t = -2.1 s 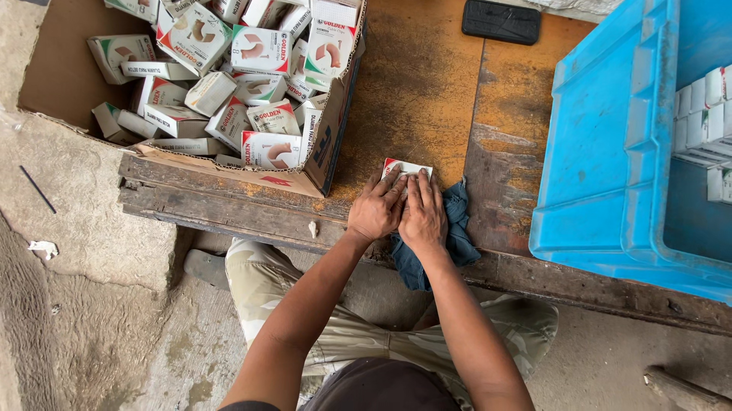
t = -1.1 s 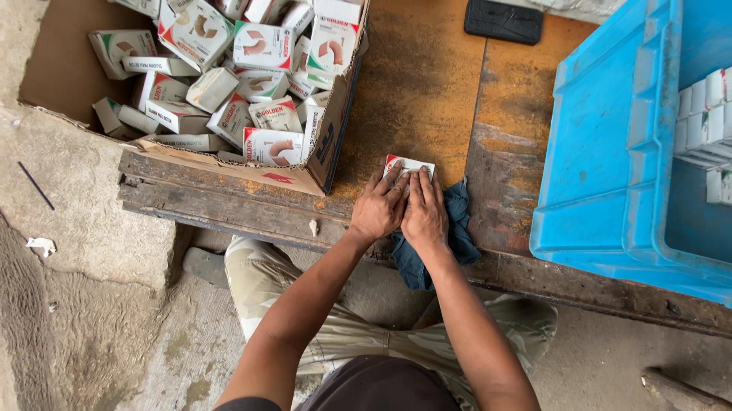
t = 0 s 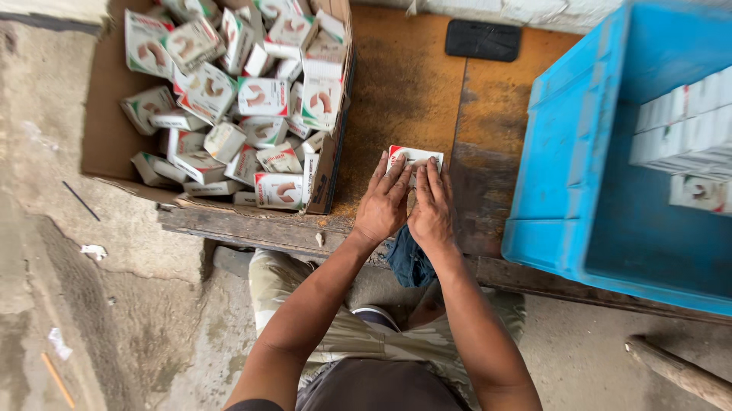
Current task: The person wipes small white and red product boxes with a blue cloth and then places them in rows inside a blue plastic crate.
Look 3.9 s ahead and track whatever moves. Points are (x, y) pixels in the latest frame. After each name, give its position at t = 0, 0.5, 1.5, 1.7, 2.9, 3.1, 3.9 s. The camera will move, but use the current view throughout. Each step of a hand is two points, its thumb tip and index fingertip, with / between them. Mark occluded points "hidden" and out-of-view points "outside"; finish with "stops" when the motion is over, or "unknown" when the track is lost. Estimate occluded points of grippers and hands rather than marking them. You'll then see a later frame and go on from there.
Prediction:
small white and red product box: (415, 168) (535, 100) outside outside outside outside outside
left hand: (409, 185)/(412, 166) (521, 136)/(539, 92) outside outside outside outside outside
right hand: (420, 192)/(420, 166) (543, 152)/(551, 90) outside outside outside outside outside

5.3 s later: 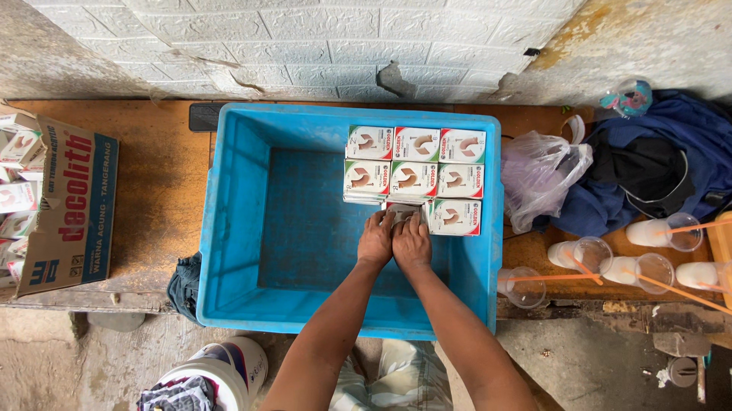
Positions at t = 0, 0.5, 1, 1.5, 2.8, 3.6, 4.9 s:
left hand: (396, 228)/(394, 213) (392, 248)/(378, 227) (395, 244)/(384, 218) (390, 239)/(387, 214) (370, 235)/(363, 224) (141, 405)/(129, 405) outside
right hand: (400, 231)/(403, 221) (398, 253)/(398, 259) (404, 247)/(405, 242) (407, 244)/(409, 217) (391, 228)/(395, 221) (141, 387)/(138, 381) outside

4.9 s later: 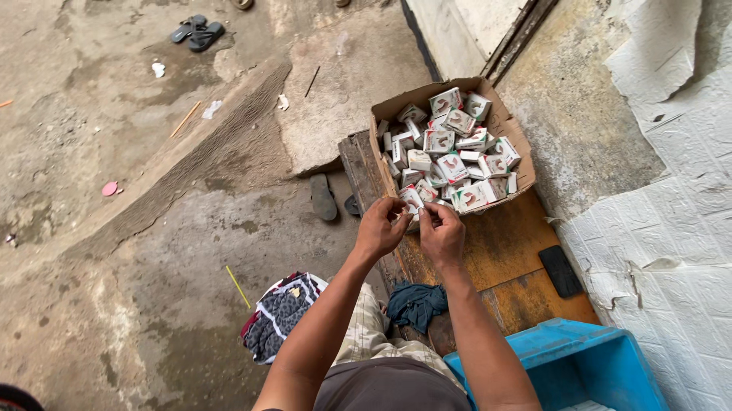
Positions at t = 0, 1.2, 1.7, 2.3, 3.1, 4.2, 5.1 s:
small white and red product box: (439, 140) (439, 140) (440, 139) (436, 149) (437, 143) (493, 266) (459, 262)
left hand: (409, 216)/(404, 206) (433, 113)/(429, 108) (439, 134)/(437, 119) (434, 149)/(430, 133) (436, 136)/(432, 114) (488, 268)/(505, 251) (453, 266)/(465, 251)
right hand: (420, 210)/(424, 205) (450, 116)/(455, 112) (447, 136)/(457, 129) (441, 140)/(454, 134) (442, 136)/(456, 133) (495, 271)/(510, 274) (464, 263)/(467, 269)

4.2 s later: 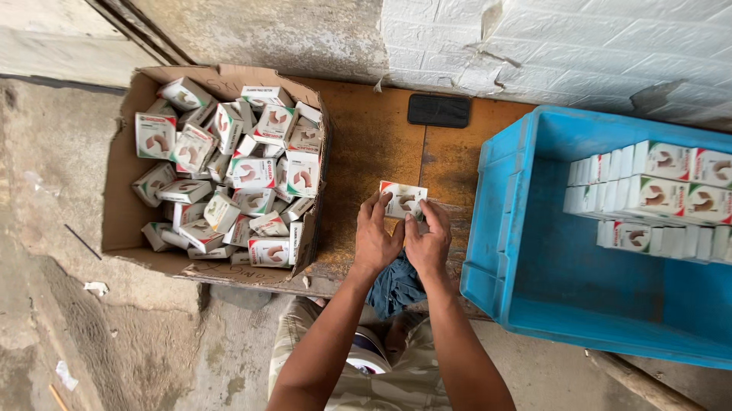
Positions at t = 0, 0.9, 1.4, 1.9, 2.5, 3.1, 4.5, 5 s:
dark blue cloth: (396, 288) (396, 288) (396, 288) (385, 294) stops
small white and red product box: (403, 200) (379, 216) (373, 241) (373, 248) stops
left hand: (402, 224)/(391, 195) (382, 232)/(372, 209) (377, 256)/(365, 231) (372, 263)/(363, 226) stops
right hand: (409, 216)/(420, 200) (385, 219)/(394, 214) (376, 240)/(389, 233) (395, 262)/(398, 253) (384, 246)/(382, 237) (376, 247)/(374, 237) (377, 249)/(366, 239) (386, 261)/(377, 250)

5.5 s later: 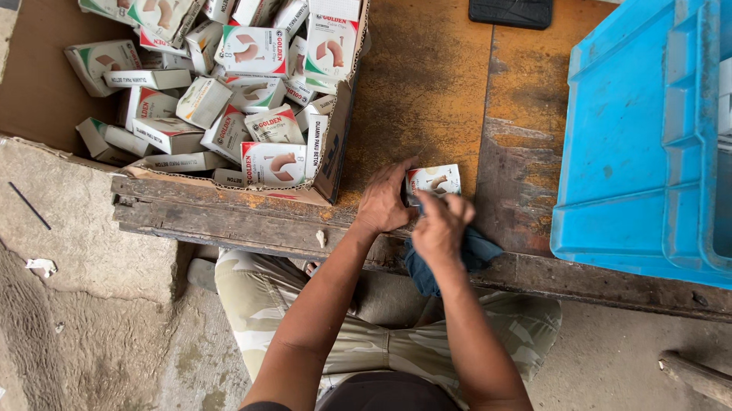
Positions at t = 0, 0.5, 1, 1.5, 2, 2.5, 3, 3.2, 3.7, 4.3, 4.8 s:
left hand: (418, 210)/(416, 160) (421, 212)/(417, 160) (422, 212)/(417, 161) (423, 212)/(417, 162) (422, 212)/(419, 163) (420, 209)/(422, 160) (428, 216)/(425, 168) (428, 214)/(426, 168) (428, 214)/(427, 171) (423, 213)/(420, 164) (415, 210)/(419, 165)
right hand: (431, 213)/(418, 193) (454, 206)/(444, 182) (448, 207)/(438, 184) (453, 207)/(446, 181) (457, 204)/(447, 185) (453, 205)/(448, 189) (455, 215)/(444, 199) (459, 201)/(447, 184) (464, 190)/(458, 172) (446, 204)/(446, 190) (425, 197)/(415, 174)

